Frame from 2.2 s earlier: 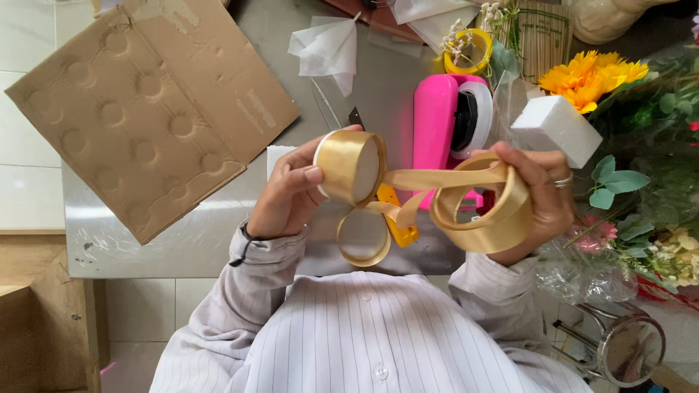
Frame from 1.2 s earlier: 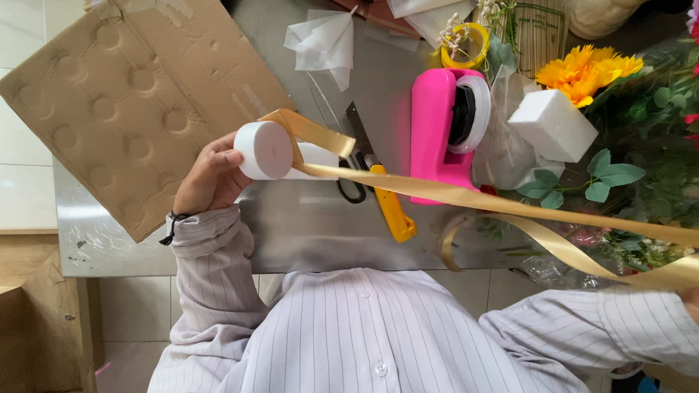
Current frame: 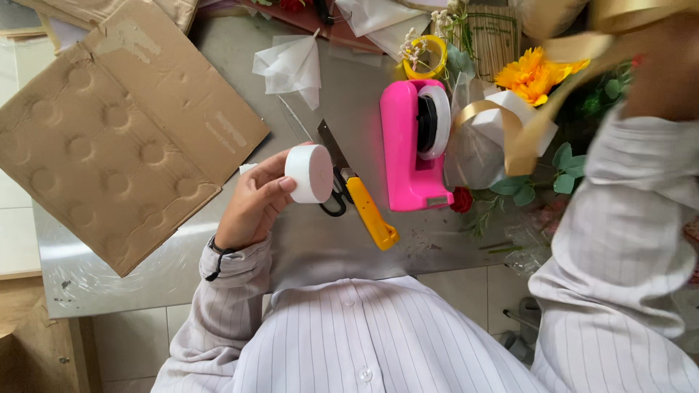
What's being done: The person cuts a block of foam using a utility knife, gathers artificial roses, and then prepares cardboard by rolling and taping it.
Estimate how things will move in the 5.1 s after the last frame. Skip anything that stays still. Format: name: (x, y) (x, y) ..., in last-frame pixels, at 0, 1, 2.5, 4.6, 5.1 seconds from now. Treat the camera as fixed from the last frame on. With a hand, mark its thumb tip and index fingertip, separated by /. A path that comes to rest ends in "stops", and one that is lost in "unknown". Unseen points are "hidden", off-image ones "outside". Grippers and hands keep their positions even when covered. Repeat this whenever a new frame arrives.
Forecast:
gold satin ribbon: (595, 44) (351, 66) stops
white ribbon spool: (309, 174) (235, 219) outside (222, 204) (222, 204)
dimpled cardboard sheet: (122, 136) (122, 136) (141, 204) (161, 214) (120, 284)
left hand: (295, 187)/(312, 153) (240, 227)/(246, 194) (71, 242)/(97, 217) unknown
right hand: (649, 42)/outside (424, 112)/(436, 77) (300, 181)/(318, 158) (255, 157)/(279, 152) (171, 281)/(173, 239)

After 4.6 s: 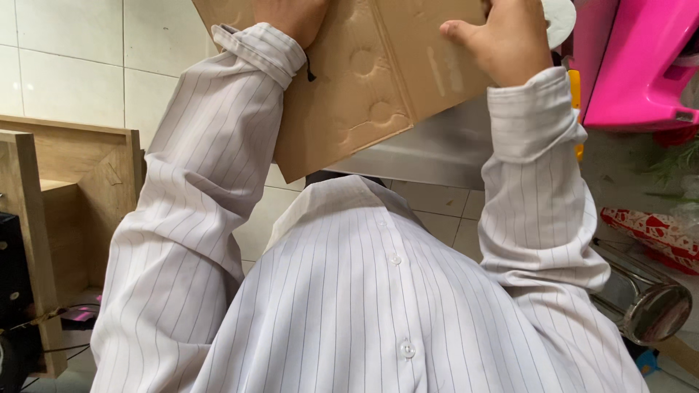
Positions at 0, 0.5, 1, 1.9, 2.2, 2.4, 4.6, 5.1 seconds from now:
dimpled cardboard sheet: (349, 71) (328, 128) outside (488, 7) (534, 9) outside outside outside
yellow utility knife: (576, 104) (576, 104) (559, 92) outside outside outside (550, 81) (454, 84)
right hand: (446, 33)/(486, 29) (333, 153)/(347, 106) (543, 114)/(586, 85) outside outside outside (535, 105)/(564, 103) (445, 103)/(466, 96)

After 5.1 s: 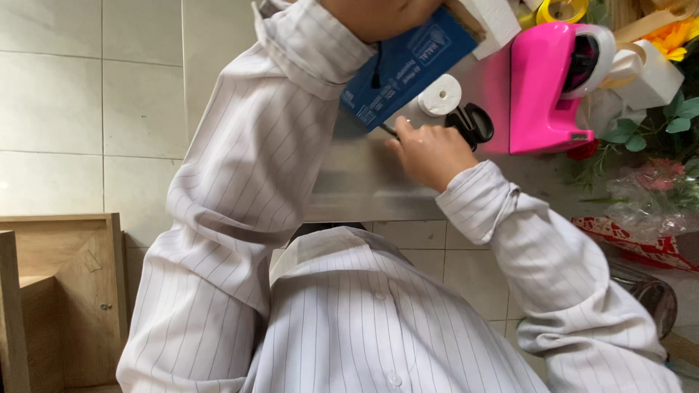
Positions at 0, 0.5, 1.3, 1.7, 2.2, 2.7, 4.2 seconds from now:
dimpled cardboard sheet: (279, 60) (164, 51) (307, 163) (326, 151) (318, 95) (332, 110) (340, 122)
blue-printed cardboard strip: hidden hidden (328, 92) outside outside stops
yellow utility knife: (395, 134) (480, 174) (497, 137) stops
right hand: (392, 149)/(409, 141) (467, 183)/(483, 174) (370, 151)/(360, 130) outside (402, 167)/(411, 152) (385, 180)/(367, 166) (328, 28)/outside

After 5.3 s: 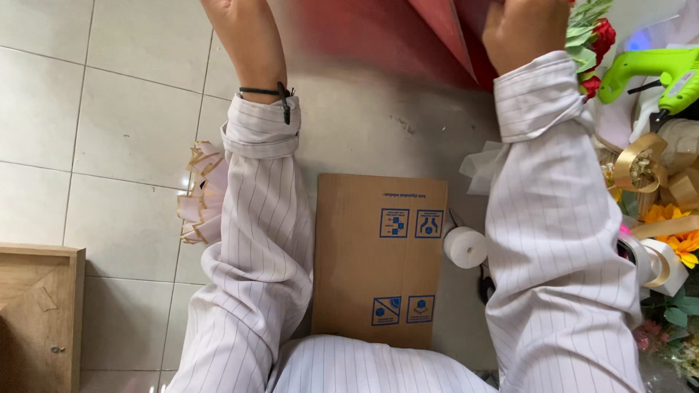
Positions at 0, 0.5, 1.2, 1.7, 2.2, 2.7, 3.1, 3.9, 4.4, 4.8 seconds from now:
dimpled cardboard sheet: (378, 260) (378, 260) (364, 244) (363, 250) (369, 252) (369, 247) (378, 241) stops
stack of cardboard and wrapping paper: (393, 33) (362, 57) hidden hidden hidden hidden hidden hidden hidden hidden
right hand: (489, 7)/(502, 8) (398, 169)/(407, 138) (393, 359)/(395, 331) (390, 356)/(389, 346) (395, 350)/(403, 330) (392, 329)/(400, 328) (390, 313)/(394, 321) (384, 294)/(390, 307) (398, 319)/(404, 322) (392, 313)/(391, 307)

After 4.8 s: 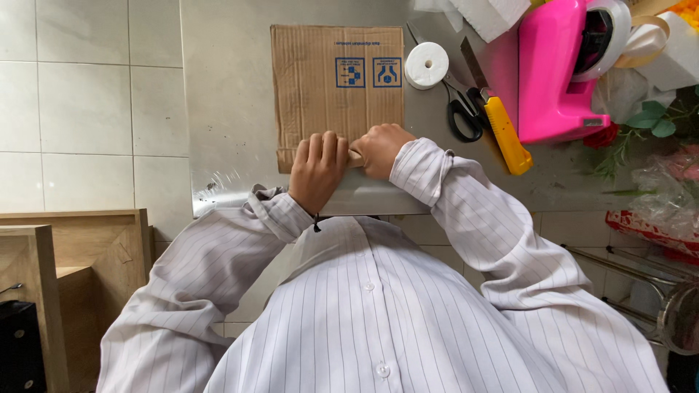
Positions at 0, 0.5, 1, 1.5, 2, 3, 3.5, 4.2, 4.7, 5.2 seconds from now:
dimpled cardboard sheet: (337, 98) (341, 96) (342, 95) (351, 97) (355, 94) (349, 99) (347, 98) (351, 89) (352, 100) (352, 101)
left hand: (343, 150)/(334, 153) (348, 169)/(339, 161) (341, 139)/(338, 146) (341, 149)/(343, 136) (344, 117)/(336, 120) (345, 151)/(338, 132) (333, 113)/(329, 118) (334, 92)/(331, 94) (337, 115)/(333, 108) (338, 126)/(336, 107)
right hand: (365, 169)/(364, 164) (358, 140)/(366, 146) (366, 146)/(368, 144) (372, 127)/(375, 139) (372, 110)/(383, 114) (361, 109)/(370, 123) (351, 120)/(368, 114) (363, 103)/(365, 81) (373, 96)/(381, 104) (367, 91)/(373, 98)

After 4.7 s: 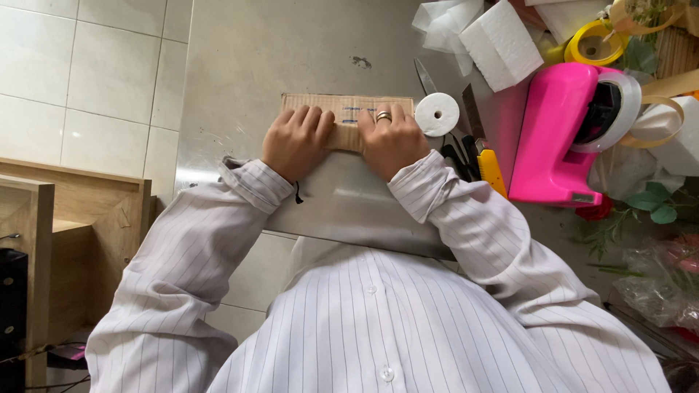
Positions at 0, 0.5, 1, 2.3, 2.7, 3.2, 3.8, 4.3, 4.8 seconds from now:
dimpled cardboard sheet: (346, 123) (347, 123) (347, 117) (348, 122) (345, 128) (344, 136) (338, 115) (361, 106) (356, 94)
left hand: (330, 135)/(327, 128) (332, 143)/(333, 125) (340, 122)/(336, 115) (332, 115)/(328, 112) (329, 128)/(322, 120) (337, 143)/(322, 126) (306, 121)/(282, 47) (320, 109)/(328, 82) (344, 98)/(296, 61)
right hand: (367, 124)/(373, 133) (360, 119)/(365, 127) (349, 122)/(361, 110) (354, 134)/(363, 117) (356, 139)/(369, 123) (347, 166)/(365, 138) (342, 145)/(360, 123) (388, 134)/(379, 130) (384, 146)/(381, 145)

